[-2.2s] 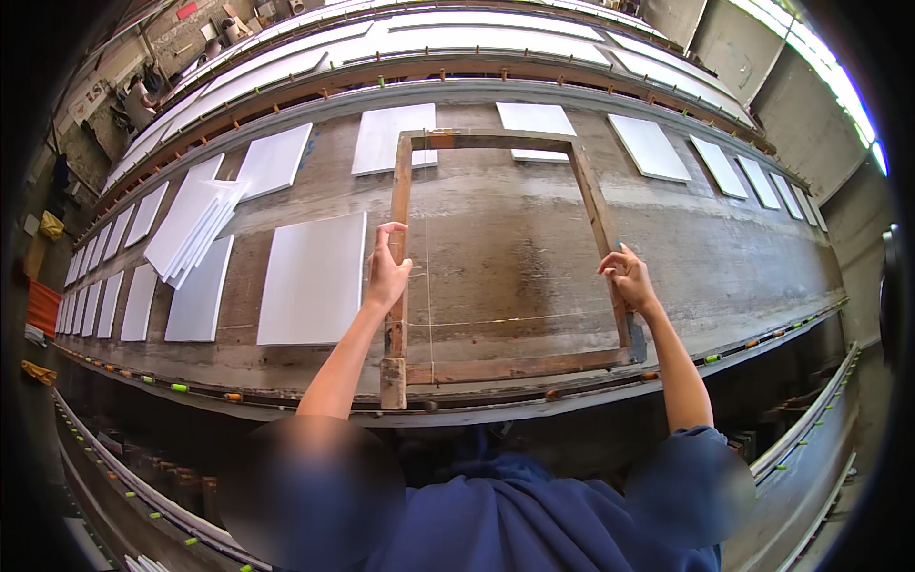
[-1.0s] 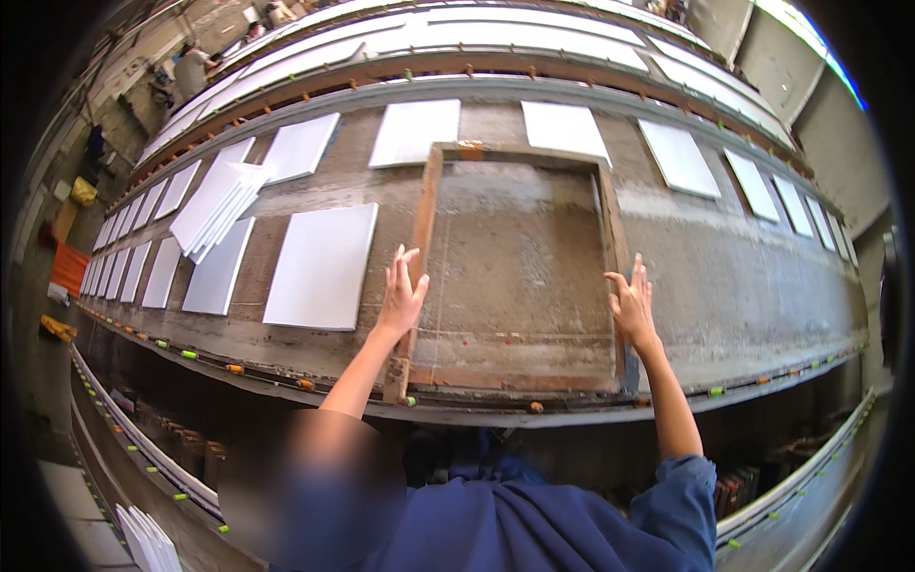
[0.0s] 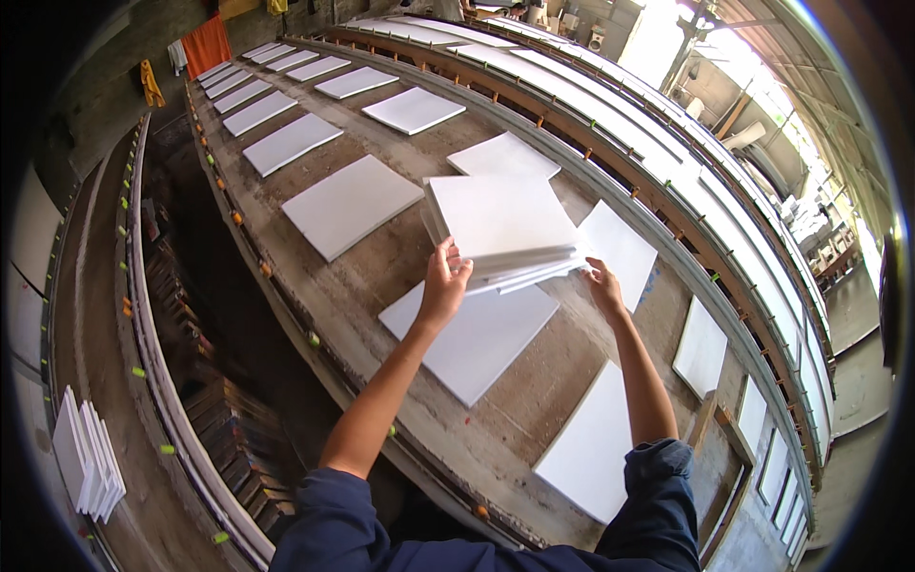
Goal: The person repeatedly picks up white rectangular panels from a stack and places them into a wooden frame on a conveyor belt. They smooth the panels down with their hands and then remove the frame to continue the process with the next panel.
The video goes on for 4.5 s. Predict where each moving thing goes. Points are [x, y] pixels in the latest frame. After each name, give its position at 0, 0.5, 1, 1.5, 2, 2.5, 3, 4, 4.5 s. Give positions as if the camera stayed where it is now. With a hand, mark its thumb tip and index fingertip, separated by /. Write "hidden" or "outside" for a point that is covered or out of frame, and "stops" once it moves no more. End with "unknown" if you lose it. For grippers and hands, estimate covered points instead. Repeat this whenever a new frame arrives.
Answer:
white rectangular panel: [500, 216] [509, 223] [639, 280] [749, 479] [730, 525] [682, 501] [680, 506] [675, 507] [684, 510]
left hand: [468, 260]/[452, 238] [469, 254]/[439, 238] [539, 232]/[523, 213] [706, 465]/[702, 438] [693, 499]/[692, 477] [651, 496]/[660, 486] [648, 503]/[652, 486] [636, 504]/[644, 487] [650, 527]/[670, 499]
right hand: [580, 270]/[584, 257] [582, 237]/[594, 236] [732, 326]/[745, 314] [744, 504]/[749, 495] [735, 543]/[744, 533] [705, 502]/[712, 491] [696, 502]/[704, 489] [687, 502]/[701, 497] [660, 521]/[677, 504]

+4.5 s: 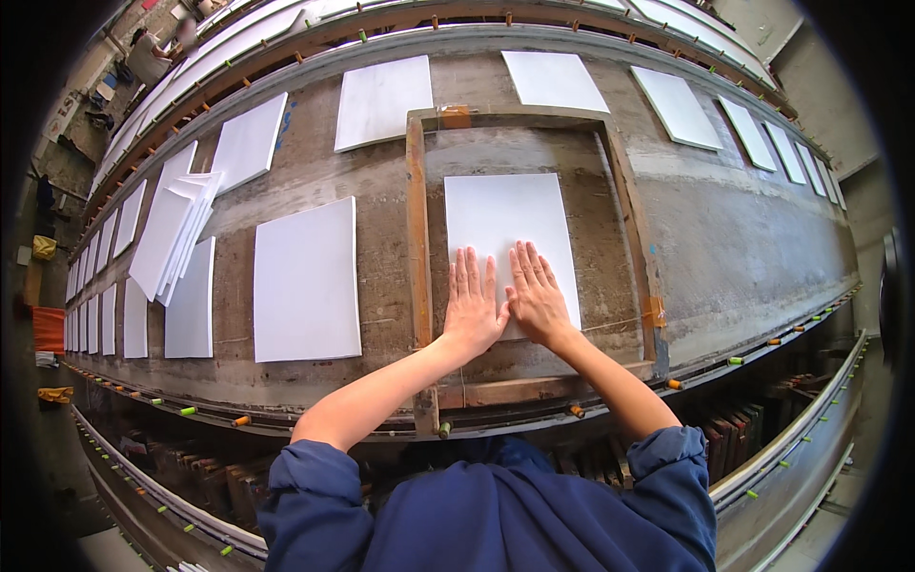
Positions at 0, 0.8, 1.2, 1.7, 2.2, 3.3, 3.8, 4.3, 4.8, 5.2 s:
rectangular wooden frame: [526, 250] [526, 250] [526, 250] [526, 250] [567, 223] [684, 244] [683, 229] stops
left hand: [505, 302]/[487, 256] [492, 201]/[456, 170] [519, 290]/[510, 241] [444, 259]/[419, 212] [438, 231]/[413, 161] [604, 247]/[608, 212] [652, 247]/[626, 212] [473, 328]/[445, 300] [321, 387]/[320, 372] [225, 387]/[226, 373]
right hand: [511, 286]/[517, 250] [534, 190]/[555, 169] [532, 279]/[560, 236] [636, 269]/[664, 229] [665, 244]/[687, 194] [730, 258]/[740, 225] [727, 260]/[740, 227] [637, 301]/[629, 287] [476, 315]/[461, 315] [345, 278]/[330, 283]

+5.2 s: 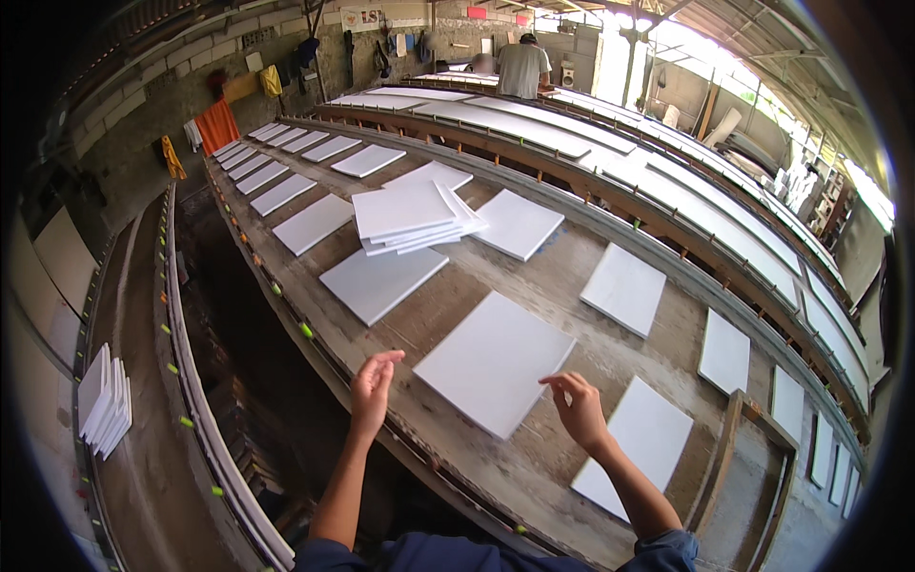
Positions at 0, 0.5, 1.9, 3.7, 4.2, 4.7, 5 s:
white rectangular panel: [403, 209] [403, 209] [572, 285] [740, 510] [735, 511] stops
left hand: [390, 362]/[399, 355] [354, 256]/[354, 249] [486, 280]/[485, 244] [703, 509]/[716, 491] [701, 505]/[714, 484] [697, 513]/[709, 488] [694, 515]/[704, 491]
right hand: [555, 387]/[545, 381] [459, 258]/[459, 243] [588, 379]/[608, 360] [764, 520]/[772, 506] [751, 512]/[759, 498] stops

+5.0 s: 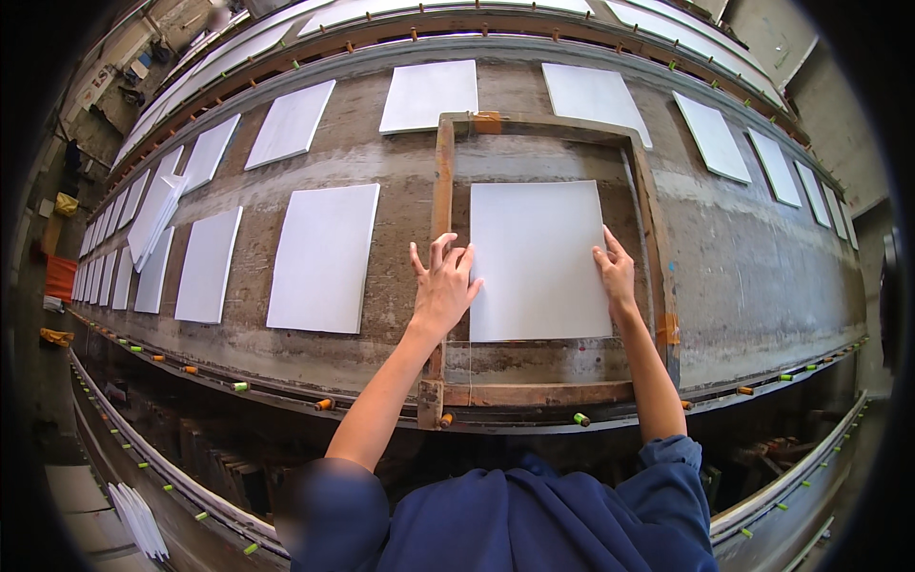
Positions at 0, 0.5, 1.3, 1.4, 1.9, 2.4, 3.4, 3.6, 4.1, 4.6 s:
rectangular wooden frame: [545, 257] [545, 257] [545, 257] [545, 257] [545, 257] [545, 257] [545, 257] [554, 258] [611, 240] [711, 255]
left hand: [478, 284]/[469, 250] [470, 289]/[462, 265] [525, 294]/[502, 244] [530, 280]/[506, 230] [532, 219]/[498, 175] [544, 328]/[542, 265] [455, 289]/[423, 237] [441, 286]/[408, 238] [489, 255]/[459, 200] [637, 270]/[618, 221]
right hand: [595, 250]/[602, 229] [589, 253]/[604, 230] [539, 286]/[548, 248] [541, 275]/[545, 238] [546, 211]/[556, 180] [548, 293]/[566, 253] [637, 301]/[657, 258] [647, 301]/[654, 258] [706, 290]/[698, 273] [759, 297]/[758, 295]

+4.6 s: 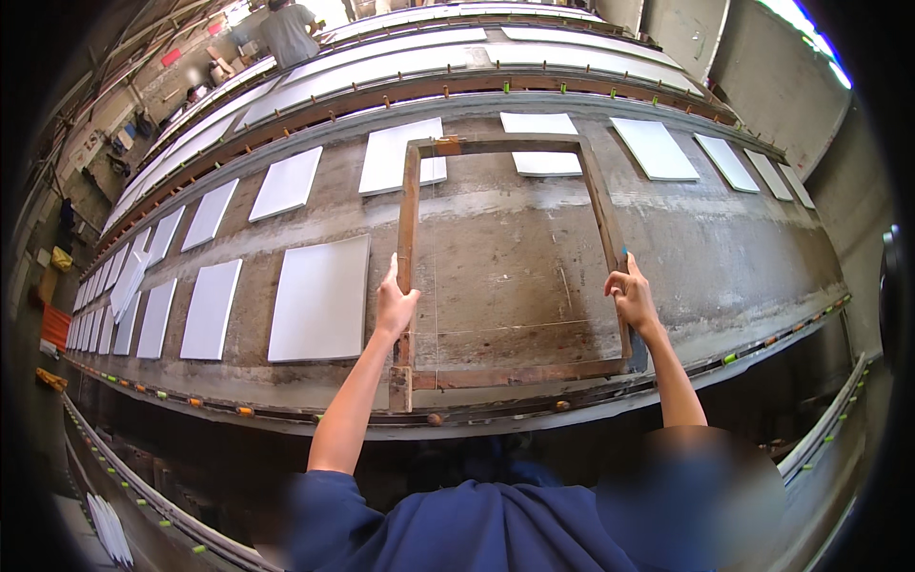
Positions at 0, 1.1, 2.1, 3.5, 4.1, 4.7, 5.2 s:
white rectangular panel: [126, 283] [126, 283] [126, 283] [126, 283] [126, 283] [123, 286] [126, 308]
left hand: [413, 295]/[389, 255] [387, 309]/[375, 286] [217, 440]/[213, 432] [116, 390]/[116, 386] [125, 318]/[123, 315] [119, 311]/[119, 309] [125, 315]/[131, 293]
right hand: [615, 292]/[609, 289] [590, 290]/[581, 263] [274, 375]/[268, 377] [150, 327]/[148, 328] [139, 291]/[140, 291] [126, 296]/[137, 288] [124, 338]/[140, 319]

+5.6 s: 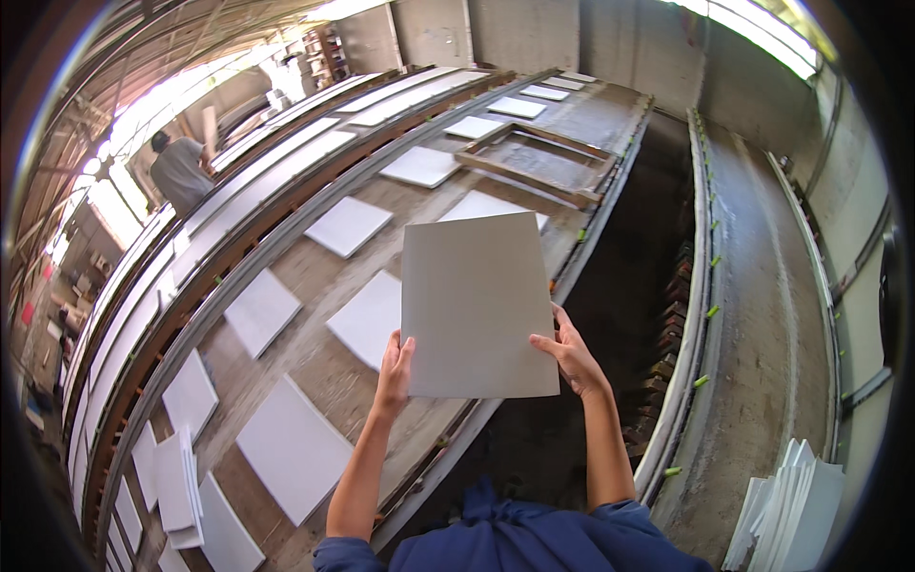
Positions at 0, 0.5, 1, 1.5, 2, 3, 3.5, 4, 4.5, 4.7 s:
white rectangular panel: [476, 306] [512, 258] [514, 201] [574, 155] [574, 141] [544, 165] [542, 169] [544, 167] [559, 133] [558, 130]
left hand: [409, 339]/[416, 329] [461, 307]/[448, 289] [482, 250]/[455, 224] [547, 188]/[526, 168] [553, 160]/[535, 150] [529, 191]/[521, 185] [531, 196]/[520, 187] [533, 198]/[522, 191] [526, 135]/[503, 127] [524, 126]/[508, 131]
right hand: [528, 338]/[536, 302] [559, 276]/[560, 254] [558, 215]/[554, 201] [602, 173]/[597, 164] [599, 149]/[592, 148] [553, 162]/[544, 157] [551, 164]/[543, 161] [550, 162]/[543, 153] [562, 122]/[551, 118] [567, 112]/[556, 109]

